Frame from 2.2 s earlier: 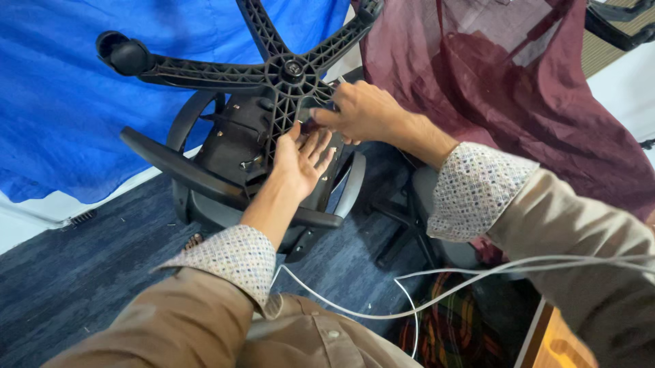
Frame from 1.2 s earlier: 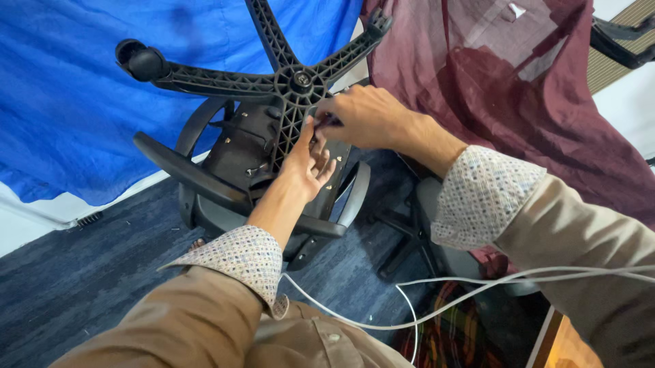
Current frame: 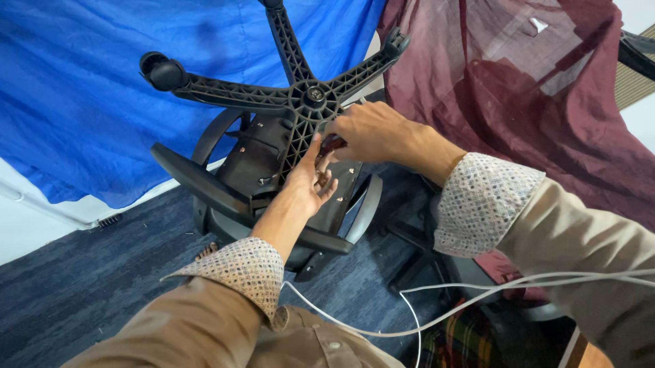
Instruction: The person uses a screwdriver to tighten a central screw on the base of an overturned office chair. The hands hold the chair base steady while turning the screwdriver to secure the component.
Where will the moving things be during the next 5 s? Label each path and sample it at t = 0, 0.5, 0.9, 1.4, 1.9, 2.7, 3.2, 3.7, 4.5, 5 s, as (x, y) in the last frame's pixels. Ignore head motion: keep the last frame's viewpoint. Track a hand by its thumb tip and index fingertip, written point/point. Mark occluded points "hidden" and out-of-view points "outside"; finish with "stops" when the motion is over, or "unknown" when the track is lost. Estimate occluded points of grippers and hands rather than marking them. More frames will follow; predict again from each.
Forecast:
red and black screwdriver: (330, 146) (328, 140) (330, 123) (318, 108) (312, 108) (307, 109) (300, 110) (310, 108) (329, 117) (339, 116)
left hand: (318, 138)/(329, 159) (319, 138)/(329, 149) (321, 128)/(316, 139) (322, 129)/(316, 119) (321, 127)/(314, 112) (314, 130)/(315, 122) (308, 130)/(307, 119) (308, 129)/(311, 115) (305, 171)/(300, 171) (315, 173)/(300, 168)
right hand: (335, 155)/(333, 140) (323, 118)/(342, 121) (329, 110)/(345, 114) (315, 94)/(314, 74) (304, 89)/(321, 74) (296, 99)/(300, 74) (288, 99)/(289, 72) (302, 98)/(305, 66) (325, 114)/(336, 78) (339, 106)/(351, 71)

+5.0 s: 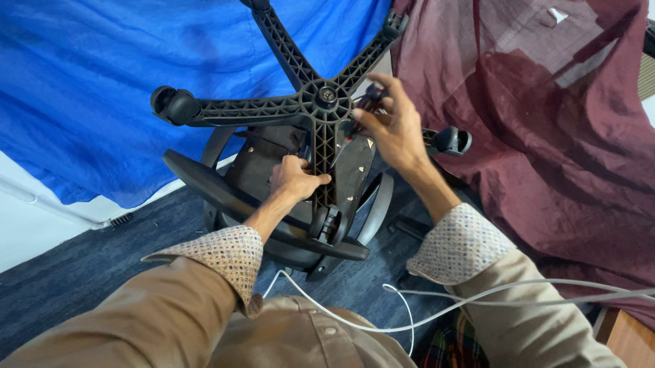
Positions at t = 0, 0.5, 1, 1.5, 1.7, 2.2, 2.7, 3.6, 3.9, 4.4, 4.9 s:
left hand: (330, 179)/(314, 173) (333, 177)/(305, 168) (335, 171)/(314, 143) (346, 140)/(351, 138) (351, 147)/(343, 135) (352, 146)/(353, 138) (355, 141)/(354, 129) (356, 145)/(351, 134) (356, 148)/(341, 137) (358, 148)/(347, 122) (354, 145)/(348, 120)
right hand: (357, 113)/(369, 76) (360, 116)/(374, 75) (351, 126)/(363, 83) (355, 108)/(349, 79) (350, 111)/(361, 89) (348, 111)/(360, 89) (352, 110)/(357, 84) (347, 104)/(355, 79) (346, 116)/(367, 97) (347, 116)/(361, 93) (346, 114)/(355, 87)

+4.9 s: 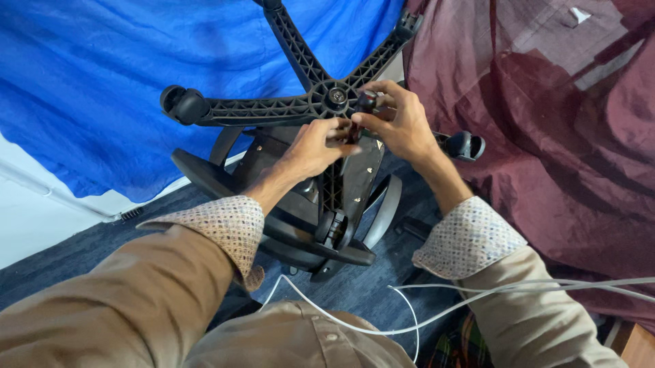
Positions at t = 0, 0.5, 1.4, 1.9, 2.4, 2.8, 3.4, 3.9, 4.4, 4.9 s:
left hand: (362, 149)/(357, 123) (359, 149)/(358, 134) (358, 150)/(350, 133) (360, 150)/(349, 136) (360, 157)/(342, 141) (355, 150)/(357, 132) (365, 157)/(354, 140) (361, 152)/(358, 130) (361, 148)/(361, 134) (362, 149)/(354, 127)
right hand: (355, 118)/(365, 90) (357, 118)/(354, 88) (351, 112)/(380, 99) (347, 114)/(380, 96) (351, 114)/(379, 95) (356, 120)/(364, 90) (355, 116)/(368, 88) (356, 119)/(364, 91) (362, 119)/(361, 83) (357, 113)/(362, 77)

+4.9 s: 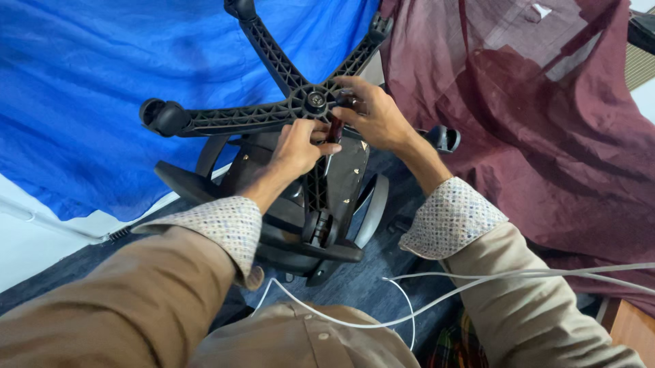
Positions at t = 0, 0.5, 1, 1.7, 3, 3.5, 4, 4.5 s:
left hand: (341, 148)/(332, 127) (338, 146)/(329, 133) (338, 148)/(327, 134) (343, 148)/(345, 140) (341, 153)/(332, 132) stops
right hand: (332, 112)/(335, 79) (326, 110)/(347, 85) (329, 115)/(354, 93) (331, 110)/(332, 81) (331, 123)/(347, 91) (334, 118)/(336, 87) stops

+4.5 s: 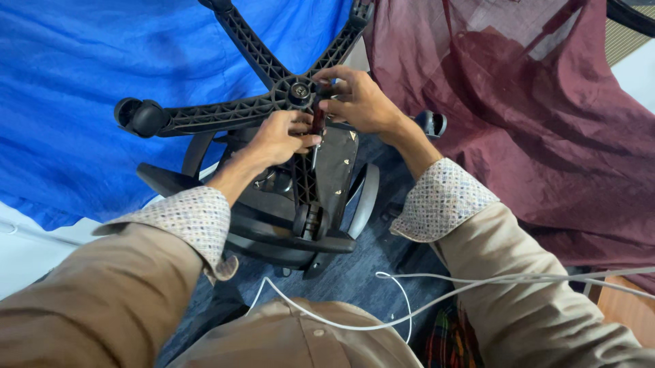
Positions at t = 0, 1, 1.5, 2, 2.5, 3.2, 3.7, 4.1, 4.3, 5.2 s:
right hand: (315, 104)/(315, 78) (311, 99)/(319, 73) (314, 102)/(328, 75) (311, 107)/(333, 82) (306, 112)/(331, 86) (318, 108)/(320, 77) (312, 107)/(315, 72) (315, 107)/(344, 89) (319, 109)/(316, 78) (307, 109)/(336, 88)

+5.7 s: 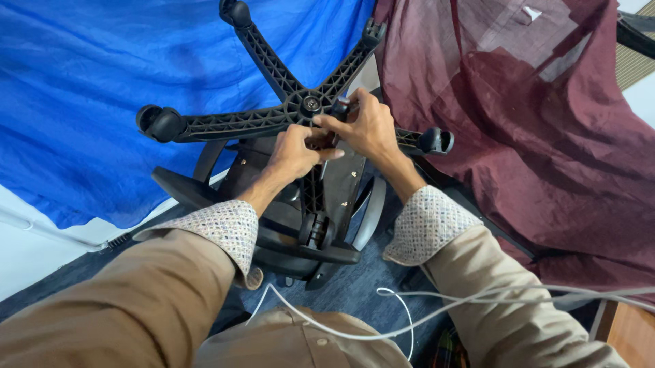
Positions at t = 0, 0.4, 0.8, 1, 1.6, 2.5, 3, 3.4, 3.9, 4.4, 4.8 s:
red and black screwdriver: (332, 135) (327, 134) (330, 134) (333, 137) (347, 119) (328, 142) (336, 138) (331, 144) (326, 142) (326, 134) (321, 129)
left hand: (338, 155)/(330, 143) (340, 154)/(334, 142) (334, 156)/(338, 138) (320, 175)/(309, 151) (318, 192)/(303, 173) (323, 174)/(319, 166) (336, 157)/(333, 150) (344, 157)/(343, 153) (333, 152)/(327, 145) (336, 152)/(332, 144) (329, 153)/(332, 147)
right hand: (322, 123)/(352, 109) (326, 124)/(336, 98) (324, 120)/(325, 94) (322, 124)/(343, 107) (341, 121)/(357, 94) (328, 126)/(329, 100) (338, 125)/(336, 101) (321, 127)/(345, 119) (320, 129)/(341, 110) (318, 120)/(337, 99) (316, 117)/(315, 95)

